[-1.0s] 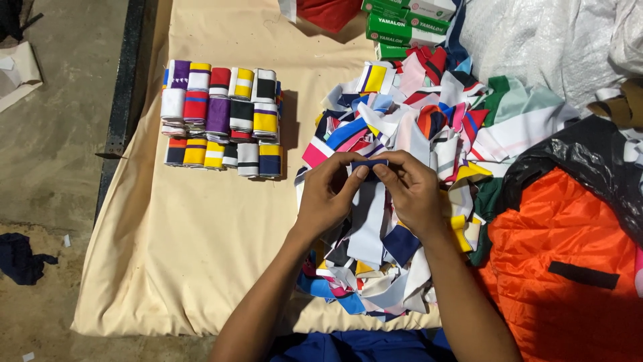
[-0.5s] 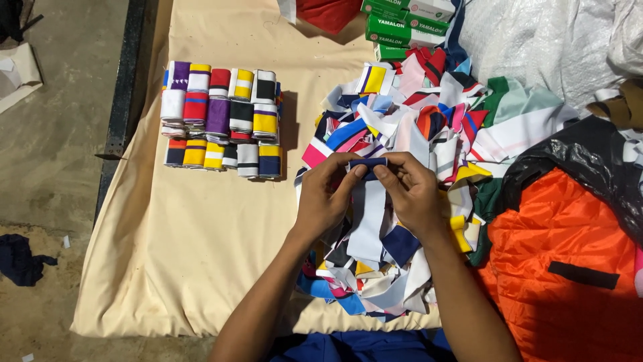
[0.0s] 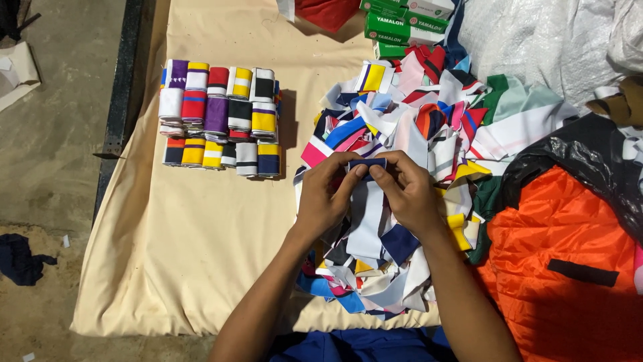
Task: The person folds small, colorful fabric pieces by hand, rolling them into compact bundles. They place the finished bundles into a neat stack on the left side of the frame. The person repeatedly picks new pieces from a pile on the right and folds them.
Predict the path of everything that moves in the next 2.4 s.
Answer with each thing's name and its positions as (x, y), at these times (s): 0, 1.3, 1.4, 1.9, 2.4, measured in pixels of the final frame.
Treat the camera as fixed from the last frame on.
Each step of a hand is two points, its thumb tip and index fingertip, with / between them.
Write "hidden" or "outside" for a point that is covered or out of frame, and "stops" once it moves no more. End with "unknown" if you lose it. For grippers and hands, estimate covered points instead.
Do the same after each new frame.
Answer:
right hand: (375, 165)/(369, 166) (379, 166)/(370, 147) (372, 171)/(361, 145) (374, 169)/(373, 155) (379, 170)/(377, 157)

